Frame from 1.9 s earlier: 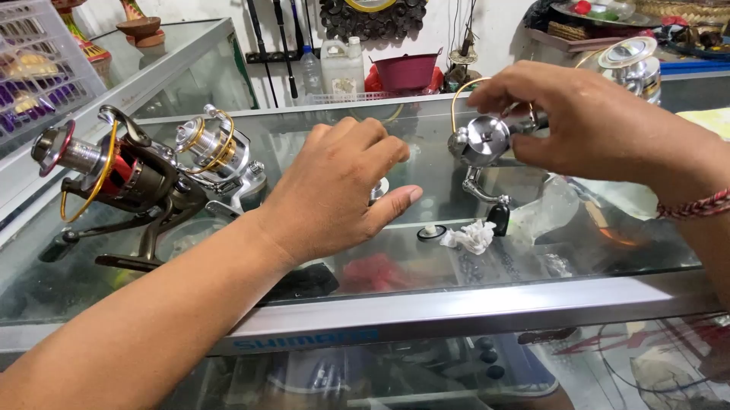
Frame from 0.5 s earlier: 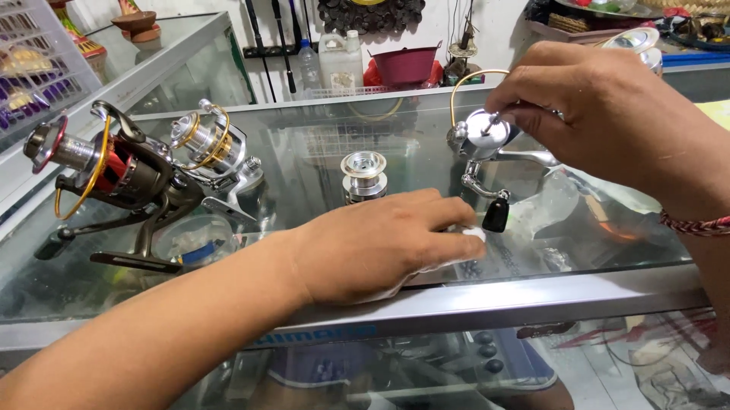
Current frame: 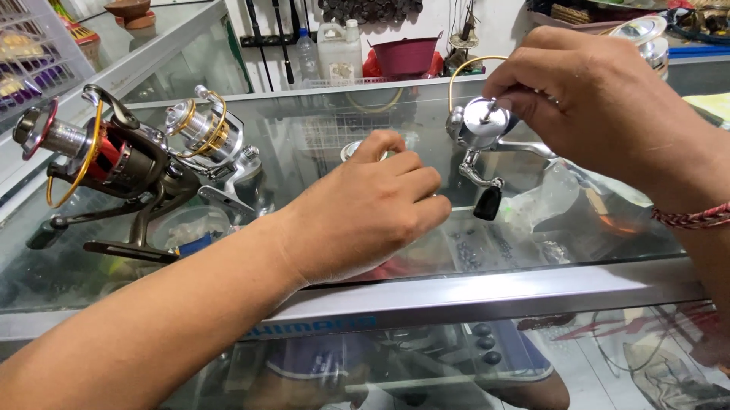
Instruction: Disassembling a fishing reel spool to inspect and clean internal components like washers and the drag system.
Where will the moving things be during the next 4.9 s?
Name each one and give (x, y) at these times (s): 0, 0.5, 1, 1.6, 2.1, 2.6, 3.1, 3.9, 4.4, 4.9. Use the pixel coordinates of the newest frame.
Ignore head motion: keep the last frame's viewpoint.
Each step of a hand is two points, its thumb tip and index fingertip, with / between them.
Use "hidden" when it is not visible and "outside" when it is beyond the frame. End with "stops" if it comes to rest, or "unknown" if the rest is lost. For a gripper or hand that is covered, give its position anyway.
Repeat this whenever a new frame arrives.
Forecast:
silver spoolless reel body with gold bail: (482, 125) (481, 118) (481, 118) (480, 124) (484, 124) (476, 91) stops
crumpled white tissue: (459, 215) (443, 203) (426, 189) (426, 189) (426, 189) (426, 189) (426, 189) (426, 189) (426, 189) (426, 156)
left hand: (406, 188)/(410, 216) (414, 172)/(424, 179) (383, 179)/(414, 184) (426, 197)/(434, 194) (428, 193)/(435, 183) (415, 173)/(422, 158) (425, 170)/(425, 157) (430, 151)/(430, 173) (394, 124)/(400, 142) (401, 139)/(409, 139)
right hand: (501, 94)/(491, 93) (486, 192)/(464, 192) (451, 241)/(436, 247) (493, 128)/(476, 91) (500, 97)/(489, 84) (451, 152)/(459, 148) (443, 154)/(448, 134) (440, 168)/(445, 173) (440, 180)/(424, 164) (437, 191)/(410, 142)

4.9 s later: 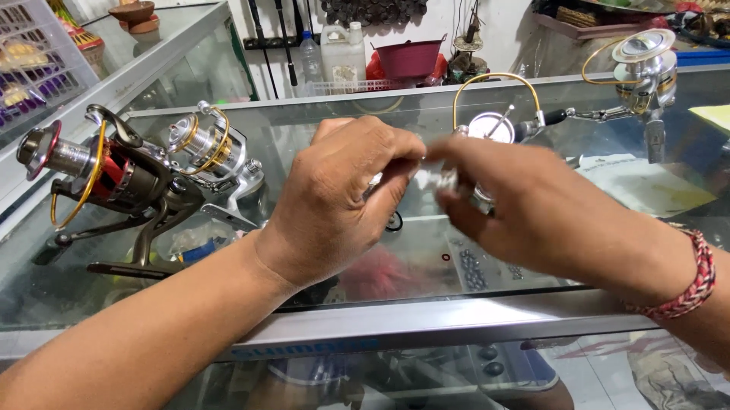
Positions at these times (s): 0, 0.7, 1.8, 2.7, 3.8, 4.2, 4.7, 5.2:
crumpled white tissue: (435, 179) (466, 171) (452, 168) (463, 176) (460, 183) (469, 179) (456, 171) (486, 117)
left hand: (410, 163)/(418, 166) (432, 186)/(426, 194) (438, 178)/(439, 184) (443, 194)/(438, 187) (446, 192)/(427, 204) (450, 198)/(456, 192) (436, 181)/(431, 202) (410, 209)/(418, 233)
right hand: (445, 211)/(418, 161) (443, 197)/(437, 185) (443, 182)/(431, 163) (450, 196)/(441, 194) (449, 202)/(436, 196) (455, 200)/(444, 205) (463, 168)/(449, 165) (499, 118)/(497, 108)

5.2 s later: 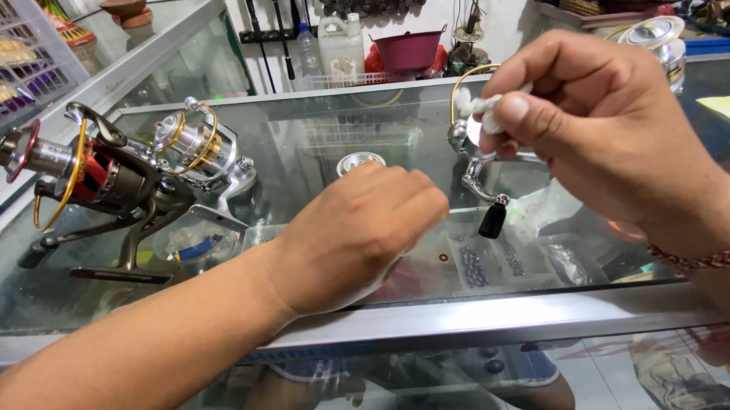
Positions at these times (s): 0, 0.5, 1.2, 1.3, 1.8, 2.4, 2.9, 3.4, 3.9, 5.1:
silver spoolless reel body with gold bail: (474, 137) (474, 137) (474, 137) (474, 137) (505, 137) (494, 136) (488, 134) (484, 131) (477, 131) (457, 132)
crumpled white tissue: (482, 107) (490, 99) (547, 216) (573, 229) stops
round black and silver drag knob: (383, 213) (383, 213) (383, 213) (383, 213) (383, 213) (383, 213) (383, 213) (394, 224) (419, 243) (419, 243)
left hand: (405, 205)/(412, 230) (384, 249)/(409, 254) (419, 201)/(422, 193) (420, 200)/(423, 192) (434, 205)/(431, 206) (387, 166)/(396, 156) (372, 195)/(390, 172) (381, 218)/(377, 224) (413, 173)/(419, 137) (440, 129)/(451, 124)
right hand: (497, 108)/(494, 98) (505, 96)/(501, 83) (580, 210)/(550, 202) (583, 204)/(550, 196) (581, 182)/(547, 164) (555, 173)/(539, 182) (525, 187)/(509, 195) (507, 188)/(486, 189) (520, 181)/(466, 181) (462, 149)/(485, 155)

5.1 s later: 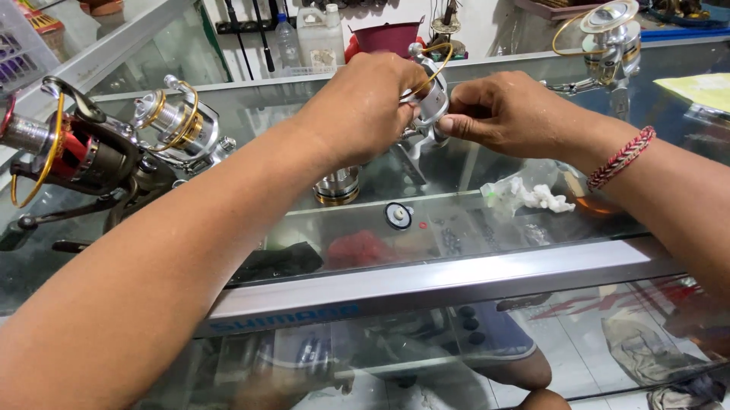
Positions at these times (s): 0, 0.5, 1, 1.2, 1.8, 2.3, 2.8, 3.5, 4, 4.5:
left hand: (416, 108)/(426, 104) (396, 114)/(410, 128) (393, 115)/(411, 130) (387, 114)/(389, 126) (386, 114)/(383, 125) (402, 114)/(428, 110) (386, 121)/(395, 134) stops
right hand: (438, 129)/(459, 135) (439, 127)/(462, 130) (442, 126)/(475, 132) (442, 126)/(475, 134) (443, 134)/(455, 128) (468, 132)/(464, 129) (451, 124)/(487, 139) (447, 129)/(469, 141) (494, 114)/(477, 61) (504, 111)/(474, 62)

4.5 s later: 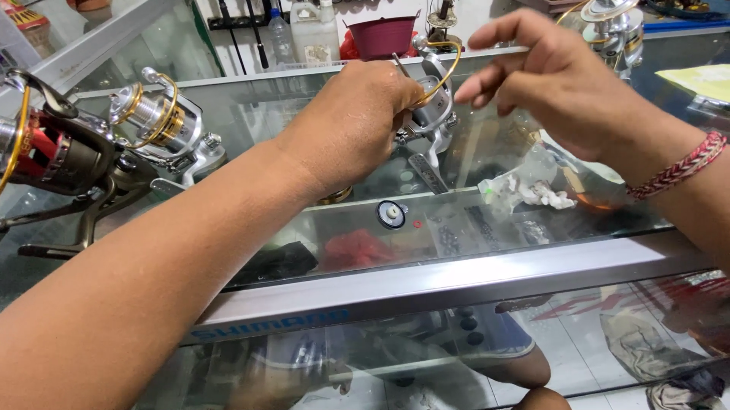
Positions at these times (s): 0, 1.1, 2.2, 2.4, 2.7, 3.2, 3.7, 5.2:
left hand: (382, 117)/(391, 129) (379, 122)/(394, 131) (376, 122)/(392, 132) (376, 125)/(392, 132) (373, 124)/(390, 133) (376, 123)/(394, 129) (382, 123)/(396, 139) (382, 135)/(402, 139)
right hand: (505, 104)/(473, 52) (511, 121)/(464, 82) (503, 104)/(474, 54) (504, 114)/(468, 58) (507, 107)/(476, 53) (505, 107)/(478, 49) (508, 109)/(473, 62) (493, 63)/(482, 55)

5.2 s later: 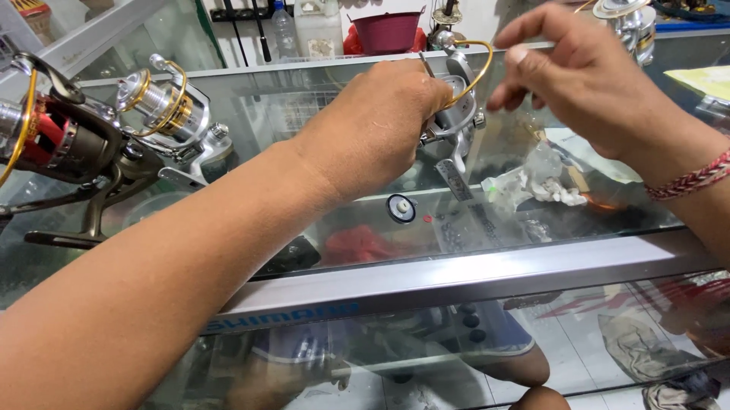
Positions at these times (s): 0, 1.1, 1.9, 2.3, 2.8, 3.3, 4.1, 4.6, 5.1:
silver spoolless reel body with gold bail: (457, 106) (460, 106) (459, 105) (457, 106) (458, 106) (457, 105) (458, 106) (459, 106) (469, 125)
left hand: (393, 128)/(413, 133) (398, 127)/(417, 134) (396, 125)/(414, 132) (393, 125)/(418, 133) (403, 124)/(418, 133) (400, 125)/(417, 137) (398, 129)/(419, 133) (392, 125)/(412, 134) (442, 141)/(451, 143)
right hand: (508, 57)/(496, 48) (492, 127)/(487, 105) (482, 119)/(483, 110) (478, 109)/(494, 142) (477, 118)/(485, 135) (477, 126)/(486, 128) (481, 131)/(486, 107) (480, 138)/(487, 123) (491, 161)/(503, 153)

